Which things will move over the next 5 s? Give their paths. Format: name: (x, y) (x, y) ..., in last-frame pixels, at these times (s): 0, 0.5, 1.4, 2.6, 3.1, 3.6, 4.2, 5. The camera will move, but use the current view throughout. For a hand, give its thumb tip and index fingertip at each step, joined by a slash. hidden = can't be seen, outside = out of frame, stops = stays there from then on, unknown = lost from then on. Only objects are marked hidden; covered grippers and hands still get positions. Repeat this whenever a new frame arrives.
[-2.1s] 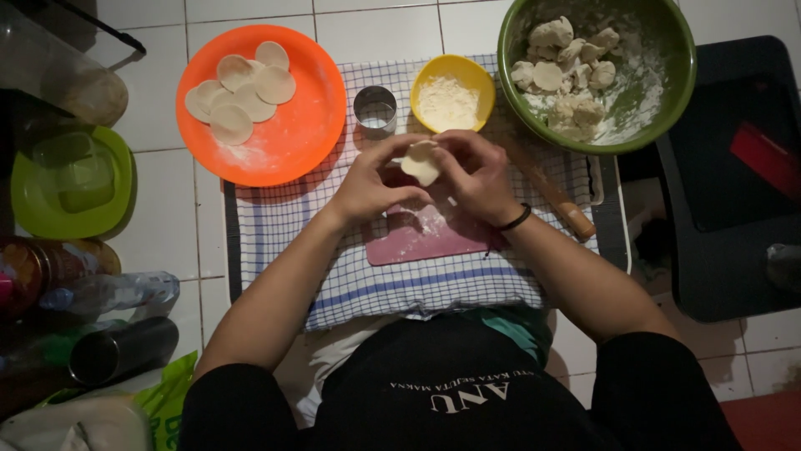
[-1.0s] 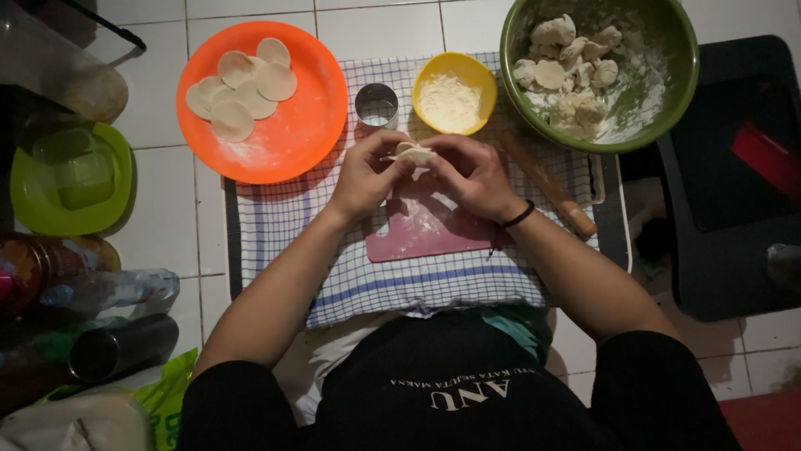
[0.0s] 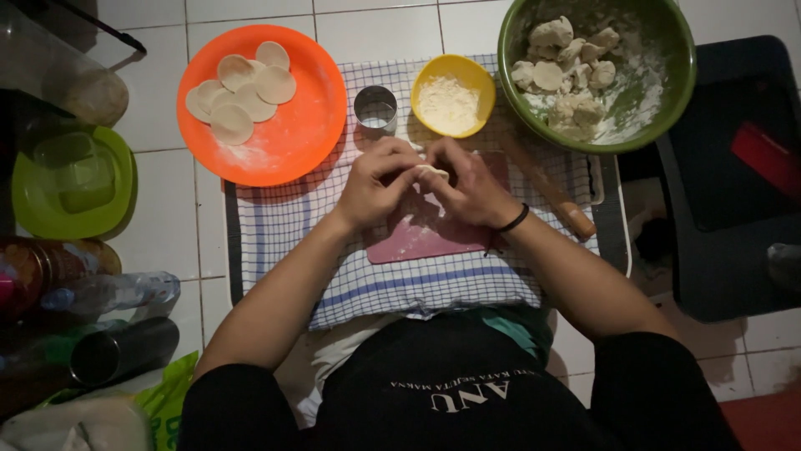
left hand: (423, 169)/(427, 170) (421, 166)/(432, 159) (421, 190)/(427, 162) (428, 189)/(429, 164) (428, 190)/(423, 186) (419, 176)/(427, 188) (422, 165)/(423, 187) (421, 173)/(418, 174)
right hand: (418, 176)/(423, 167) (422, 175)/(435, 190) (412, 189)/(438, 202) (431, 165)/(450, 193) (438, 164)/(464, 193) (435, 171)/(451, 192) (428, 178)/(444, 191) (415, 199)/(432, 193)

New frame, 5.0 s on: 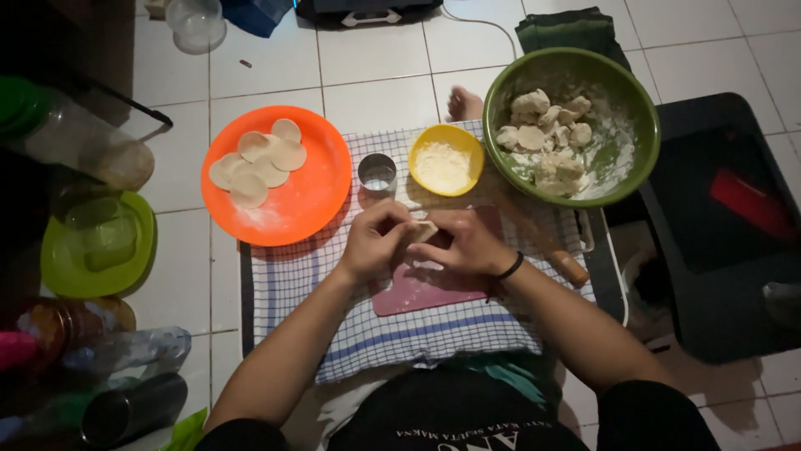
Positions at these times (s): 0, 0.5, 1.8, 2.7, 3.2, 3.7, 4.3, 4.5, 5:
small flattened piece of dough: (423, 231) (424, 220) (423, 216) (422, 216) (421, 210) (420, 210) stops
left hand: (417, 223)/(414, 224) (426, 231)/(424, 218) (413, 215)/(424, 213) (423, 226)/(422, 212) (417, 214)/(414, 209) (424, 228)/(418, 200) (420, 220)/(416, 210) stops
right hand: (413, 248)/(428, 241) (420, 242)/(435, 247) (424, 220)/(429, 210) (420, 218)/(433, 224) (420, 220)/(420, 206) (419, 215)/(417, 201) (419, 214)/(420, 204) (416, 214)/(417, 205) (418, 219)/(405, 207)

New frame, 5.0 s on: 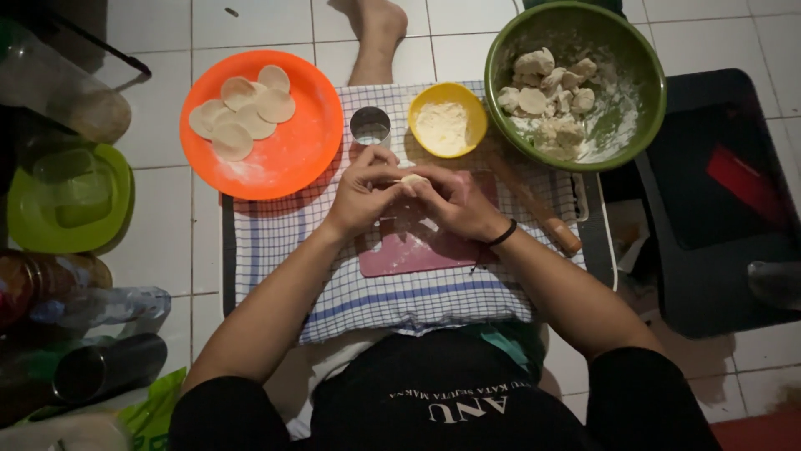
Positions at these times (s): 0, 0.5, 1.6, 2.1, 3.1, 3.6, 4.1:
small flattened piece of dough: (412, 182) (415, 180) (412, 192) (413, 203) (410, 208) stops
left hand: (413, 190)/(411, 175) (413, 180)/(408, 154) (400, 170)/(412, 171) stops
right hand: (415, 187)/(401, 174) (414, 183)/(401, 195) (414, 191)/(402, 202) (403, 214)/(393, 194) (406, 210)/(399, 202) (401, 211)/(394, 204) (404, 218)/(391, 211)

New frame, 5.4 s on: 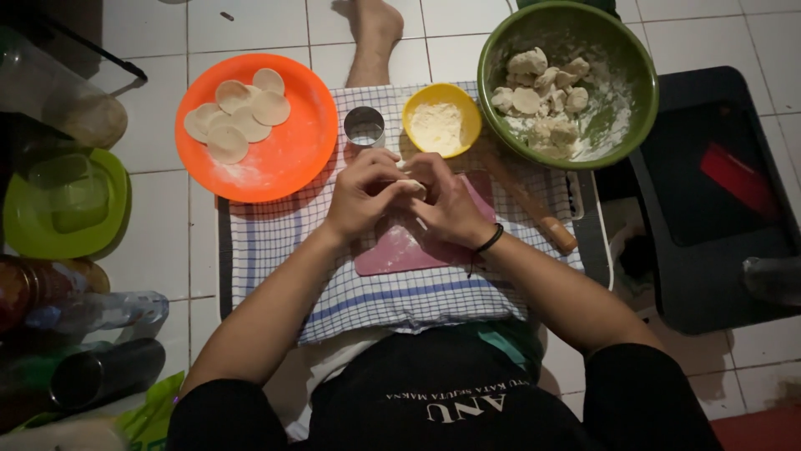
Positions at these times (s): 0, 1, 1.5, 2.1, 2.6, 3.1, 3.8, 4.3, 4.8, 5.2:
small flattened piece of dough: (411, 187) (406, 183) (400, 170) (404, 171) (408, 167) (405, 172) (405, 179) (403, 180) (407, 171) (412, 178)
left hand: (413, 182)/(408, 178) (404, 175)/(404, 178) (404, 162)/(412, 170) (407, 176)/(402, 183) (410, 184)/(407, 182) (405, 179)/(399, 184) (404, 178)/(401, 175) (399, 178)/(399, 174) (407, 179)/(407, 181) (408, 179)/(411, 181)
right hand: (402, 203)/(403, 165) (396, 201)/(393, 176) (402, 188)/(430, 209) (410, 187)/(425, 215) (414, 173)/(423, 200) (411, 173)/(408, 177) (410, 175)/(410, 180) (410, 177)/(410, 178) (405, 193)/(404, 175) (401, 194)/(406, 201)

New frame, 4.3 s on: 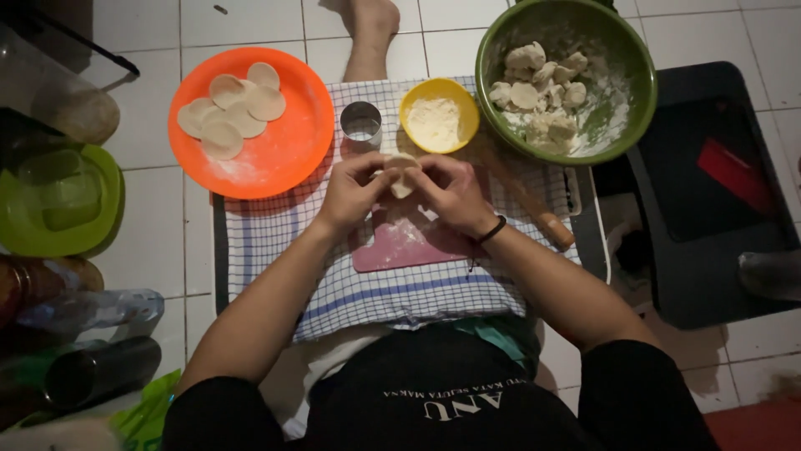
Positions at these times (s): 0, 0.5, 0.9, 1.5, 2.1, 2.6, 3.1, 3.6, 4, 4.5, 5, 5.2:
small flattened piece of dough: (402, 174) (406, 166) (411, 172) (407, 179) (409, 173) (404, 195) (399, 189) (395, 187) (400, 175) stops
left hand: (397, 172)/(398, 168) (405, 173)/(406, 176) (407, 174)/(410, 176) (407, 177)/(410, 170) (403, 172)/(412, 165) (407, 177)/(406, 175) (400, 170)/(401, 171) (407, 180)/(401, 183) (405, 177)/(404, 153) (402, 173)/(405, 156) (406, 172)/(406, 148) (407, 175)/(404, 160)
right hand: (409, 172)/(408, 172) (403, 187)/(403, 169) (400, 188)/(405, 195) (409, 188)/(407, 192) (401, 193)/(410, 200) (399, 200)/(422, 212) (399, 195)/(408, 200) (398, 200)/(401, 198) (397, 180)/(398, 192) (401, 181)/(404, 189) (411, 163)/(402, 178) (409, 163)/(409, 187)

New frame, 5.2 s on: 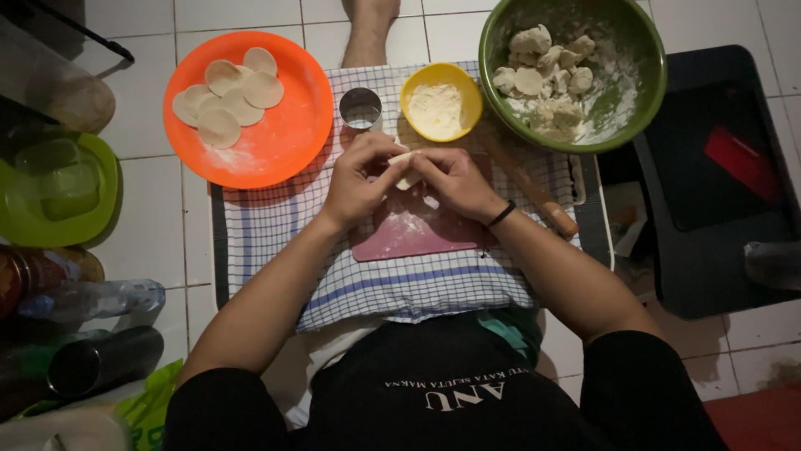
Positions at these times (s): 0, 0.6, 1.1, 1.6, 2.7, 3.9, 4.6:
left hand: (410, 166)/(407, 151) (411, 162)/(414, 149) (397, 151)/(397, 144) (413, 168)/(409, 143) (407, 156)/(404, 141) stops
right hand: (412, 155)/(413, 179) (418, 149)/(415, 174) (413, 145)/(417, 176) (414, 152)/(408, 163) (412, 155)/(406, 152) (410, 163)/(411, 156) (416, 158)/(413, 154)

